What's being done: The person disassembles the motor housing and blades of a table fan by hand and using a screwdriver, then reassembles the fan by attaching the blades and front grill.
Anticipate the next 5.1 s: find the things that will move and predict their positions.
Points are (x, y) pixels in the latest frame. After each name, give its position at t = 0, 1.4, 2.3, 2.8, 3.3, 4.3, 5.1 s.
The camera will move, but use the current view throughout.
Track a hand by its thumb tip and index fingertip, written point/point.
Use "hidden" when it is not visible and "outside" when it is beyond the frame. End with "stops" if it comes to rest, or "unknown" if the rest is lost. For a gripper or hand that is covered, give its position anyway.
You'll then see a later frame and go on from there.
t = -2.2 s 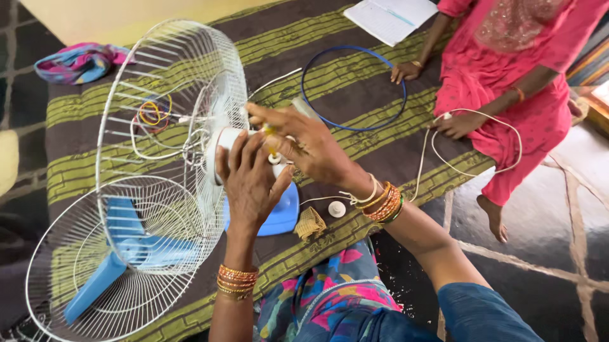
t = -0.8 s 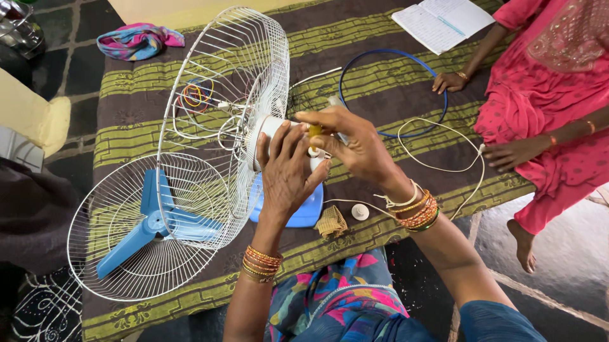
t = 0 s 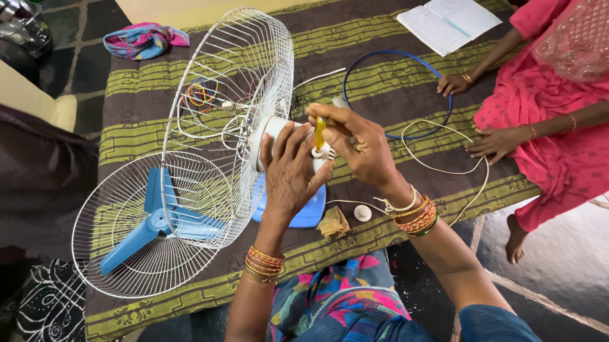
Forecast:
right hand: (325, 133)/(316, 109) (319, 138)/(317, 104) (323, 140)/(318, 110) (317, 134)/(314, 107) (321, 138)/(310, 109) (315, 145)/(310, 118) (320, 143)/(319, 120)

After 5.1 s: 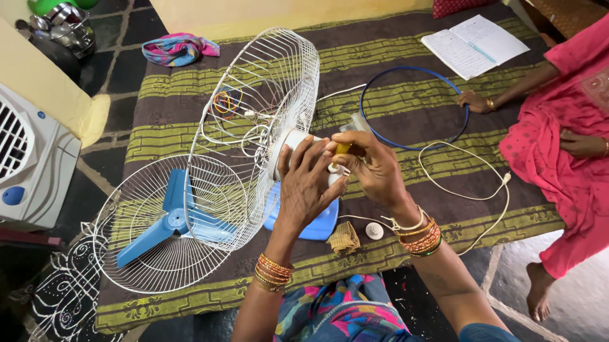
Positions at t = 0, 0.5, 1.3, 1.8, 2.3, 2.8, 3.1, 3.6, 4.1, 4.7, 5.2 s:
yellow-handled screwdriver: (341, 150) (344, 140) (364, 130) (360, 140) (349, 140) (384, 116) (353, 135) (342, 140) (351, 128) (346, 140) (336, 145)
left hand: (346, 181)/(332, 147) (339, 171)/(335, 151) (339, 169)/(338, 150) (342, 167)/(334, 146) (344, 166)/(335, 145) (342, 167)/(340, 145) (343, 170)/(336, 152) stops
right hand: (337, 158)/(338, 136) (337, 144)/(342, 114) (359, 130)/(374, 101) (345, 146)/(349, 123) (333, 149)/(331, 133) (380, 119)/(386, 92) (350, 138)/(352, 115) (345, 141)/(338, 125) (351, 135)/(343, 117) (343, 146)/(339, 130) (334, 154)/(322, 133)

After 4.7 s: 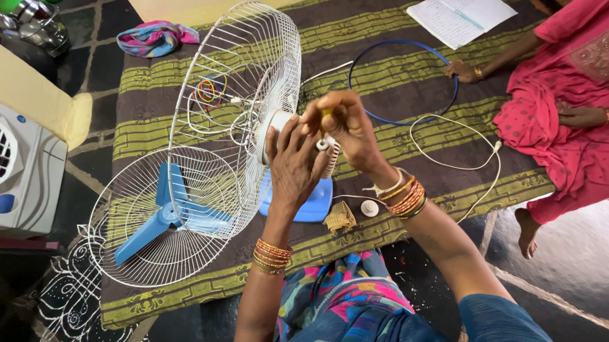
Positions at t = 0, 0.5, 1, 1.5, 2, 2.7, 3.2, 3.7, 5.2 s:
white table fan with blue base and rear grill: (268, 138) (271, 137) (271, 138) (268, 137) (260, 131) (258, 127) (260, 125) (261, 123) (268, 138)
yellow-handled screwdriver: (326, 114) (318, 120) (331, 101) (372, 146) (385, 175) stops
left hand: (329, 150)/(320, 130) (328, 151)/(317, 127) (331, 150)/(322, 132) (329, 147)/(323, 126) (330, 142)/(322, 122) (331, 136)/(319, 113) (334, 137)/(313, 105) (328, 148)/(307, 119) (310, 187)/(304, 170)
right hand: (326, 122)/(321, 107) (319, 131)/(306, 111) (328, 109)/(321, 85) (371, 156)/(371, 141) (385, 196)/(386, 190) (375, 231)/(379, 228) (432, 261)/(433, 260) (384, 220)/(385, 208) (343, 224)/(343, 214)

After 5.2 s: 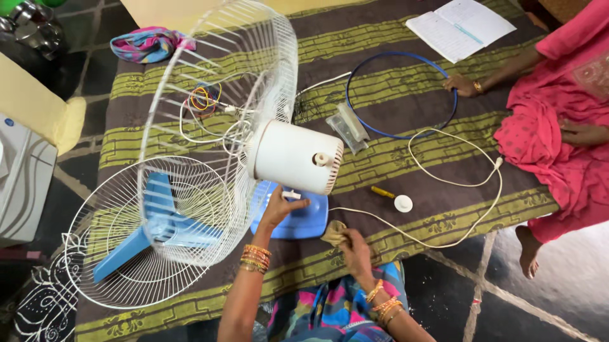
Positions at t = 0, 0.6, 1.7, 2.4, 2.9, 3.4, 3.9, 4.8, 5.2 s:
white table fan with blue base and rear grill: (265, 152) (263, 158) (300, 153) (276, 150) (289, 148) (287, 154) stops
blue three-blade fan rotor: (160, 226) (160, 226) (160, 226) (160, 226) (160, 226) (160, 226) (162, 225) (157, 260) (273, 304)
crumpled tan rag: (335, 233) (360, 204) (360, 226) (353, 225) (353, 225) (346, 226) (355, 218) (355, 225) (355, 225)
left hand: (308, 204)/(301, 186) (312, 203)/(292, 194) (316, 196)/(294, 182) (308, 192)/(282, 174) (285, 213)/(277, 199) (157, 240)/(146, 238) (132, 227)/(149, 226) (121, 277)/(119, 262) (220, 305)/(246, 291)
right hand: (342, 242)/(343, 231) (365, 186)/(352, 185) (355, 218)/(355, 193) (355, 203)/(349, 196) (366, 203)/(361, 192) (366, 201)/(365, 193) (366, 207)/(371, 194) (365, 232)/(366, 218) (311, 294)/(312, 251)

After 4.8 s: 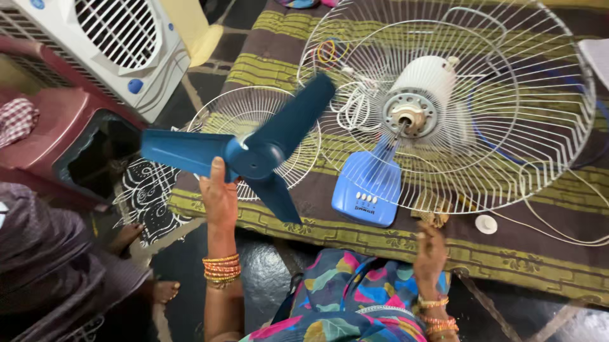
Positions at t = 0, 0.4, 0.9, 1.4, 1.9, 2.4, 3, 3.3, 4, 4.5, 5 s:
white table fan with blue base and rear grill: (412, 109) (412, 109) (412, 109) (412, 109) (412, 109) (412, 109) (412, 109) (412, 109) (414, 109) (413, 105) (394, 103)
blue three-blade fan rotor: (254, 159) (344, 228) (377, 216) (376, 211) (359, 205) (398, 201) (454, 225) (473, 241) (467, 217) (481, 184) (484, 174)
left hand: (218, 163)/(219, 152) (290, 214)/(312, 216) (351, 209)/(358, 195) (338, 216)/(352, 209) (346, 205)/(346, 197) (375, 218)/(371, 214) (403, 246)/(422, 232) (383, 200)/(412, 178) (314, 45)/(321, 46) (307, 81)/(305, 77) (303, 128)/(293, 123)
right hand: (420, 234)/(428, 223) (363, 248)/(384, 211) (369, 250)/(391, 207) (387, 231)/(408, 205) (385, 242)/(389, 235) (390, 230)/(438, 212) (418, 243)/(513, 228) (432, 257)/(489, 234) (456, 222)/(487, 212) (469, 185)/(503, 174) (478, 184)/(508, 164)

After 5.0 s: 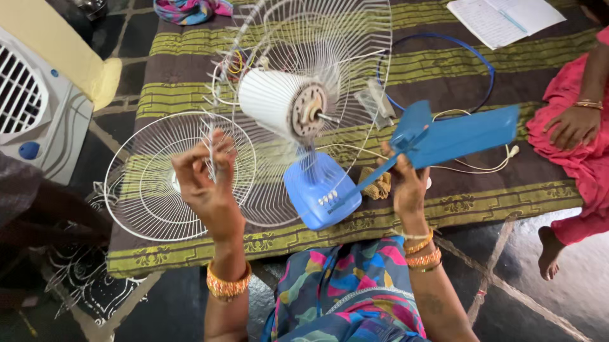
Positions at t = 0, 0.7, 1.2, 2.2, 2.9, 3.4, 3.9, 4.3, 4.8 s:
white table fan with blue base and rear grill: (300, 109) (329, 116) (329, 120) (324, 133) (326, 149) (330, 155) (335, 157) (337, 157) (322, 142)
blue three-blade fan rotor: (407, 144) (395, 145) (397, 154) (400, 186) (388, 204) (403, 200) (402, 204) (413, 203) (456, 179)
left hand: (223, 155)/(213, 152) (273, 89)/(279, 62) (332, 105)/(342, 84) (347, 123)/(346, 101) (349, 149)/(341, 121) (349, 152)/(347, 128) (353, 154)/(353, 132) (353, 152)/(355, 131) (336, 133)/(337, 113)
right hand: (405, 154)/(424, 129) (397, 163)/(402, 136) (403, 174)/(408, 143) (391, 211)/(411, 175) (388, 222)/(406, 181) (377, 220)/(407, 211) (370, 223)/(406, 213) (376, 222)/(399, 206) (439, 182)/(473, 169)

